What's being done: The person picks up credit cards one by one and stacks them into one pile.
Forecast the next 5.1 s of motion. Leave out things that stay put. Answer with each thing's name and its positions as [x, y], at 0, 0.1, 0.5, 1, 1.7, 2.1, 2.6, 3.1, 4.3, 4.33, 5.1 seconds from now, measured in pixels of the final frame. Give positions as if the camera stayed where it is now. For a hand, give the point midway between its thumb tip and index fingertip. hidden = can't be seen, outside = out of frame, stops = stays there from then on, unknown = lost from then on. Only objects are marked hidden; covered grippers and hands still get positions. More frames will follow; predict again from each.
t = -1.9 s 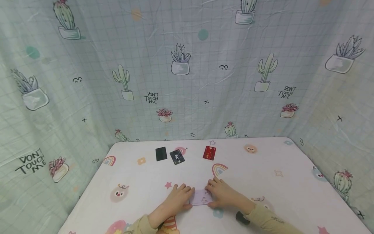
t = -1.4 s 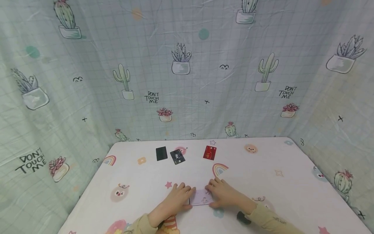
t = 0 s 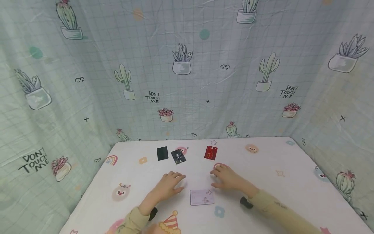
left hand: [184, 183] [183, 182] [188, 172] [197, 162] [206, 157] [211, 156] [212, 159] [212, 160] [205, 159] stops
right hand: [210, 181] [211, 178] [214, 168] [219, 156] [217, 148] [212, 148] [210, 150] [210, 153] [212, 157] stops

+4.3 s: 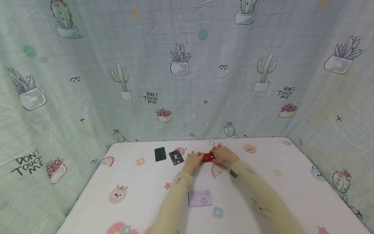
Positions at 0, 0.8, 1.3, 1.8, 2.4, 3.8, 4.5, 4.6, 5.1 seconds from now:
red VIP card: [207, 157] [207, 158] [206, 157] [206, 158] [206, 159] [209, 160] [207, 164] [206, 164] [204, 167]
left hand: [203, 159] [203, 158] [203, 157] [203, 158] [203, 159] [205, 161] [202, 164] [202, 165] [199, 169]
right hand: [210, 158] [208, 159] [207, 158] [209, 159] [209, 160] [211, 161] [209, 164] [209, 165] [207, 168]

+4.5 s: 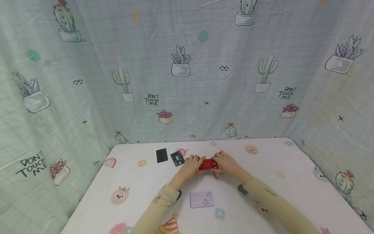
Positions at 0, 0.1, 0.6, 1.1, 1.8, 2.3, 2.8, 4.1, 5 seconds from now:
red VIP card: [208, 164] [208, 165] [206, 168] [202, 174] [202, 183] [201, 188] [201, 194] [201, 199] [201, 199]
left hand: [203, 165] [203, 166] [201, 170] [198, 175] [196, 184] [194, 190] [194, 197] [194, 202] [195, 202]
right hand: [210, 165] [210, 166] [208, 169] [205, 174] [207, 184] [206, 188] [205, 194] [206, 200] [207, 200]

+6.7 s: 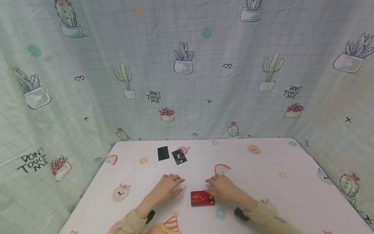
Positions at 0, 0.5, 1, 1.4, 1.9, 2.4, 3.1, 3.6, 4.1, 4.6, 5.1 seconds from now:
left hand: [182, 186] [177, 180] [174, 173] [172, 164] [169, 159] [173, 156] [173, 159] [176, 158] [178, 159] stops
right hand: [205, 188] [203, 181] [200, 171] [194, 167] [188, 164] [183, 163] [180, 162] [182, 162] [184, 163] [185, 163] [187, 163]

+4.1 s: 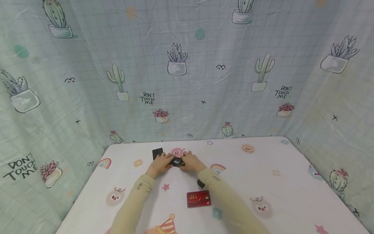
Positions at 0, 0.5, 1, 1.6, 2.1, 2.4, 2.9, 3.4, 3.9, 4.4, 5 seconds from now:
black VIP card: [176, 162] [178, 163] [178, 164] [178, 164] [179, 165] [180, 165] [180, 165] [181, 166] [182, 170] [186, 174] [190, 179]
left hand: [173, 161] [174, 163] [174, 163] [174, 163] [174, 164] [175, 166] [174, 166] [175, 168] [176, 171] [180, 176] [184, 182]
right hand: [179, 164] [180, 164] [182, 164] [183, 165] [183, 166] [184, 166] [184, 166] [185, 167] [186, 170] [190, 175] [195, 181]

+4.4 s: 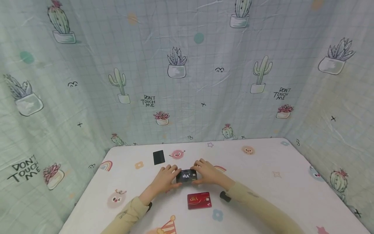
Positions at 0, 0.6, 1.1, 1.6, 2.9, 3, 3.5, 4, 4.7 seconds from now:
black VIP card: [186, 175] [190, 181] [194, 183] [196, 188] [199, 200] stops
left hand: [180, 178] [184, 183] [187, 185] [187, 189] [191, 203] stops
right hand: [190, 177] [195, 182] [198, 185] [202, 188] [205, 200] [205, 200] [205, 200] [205, 200] [205, 195]

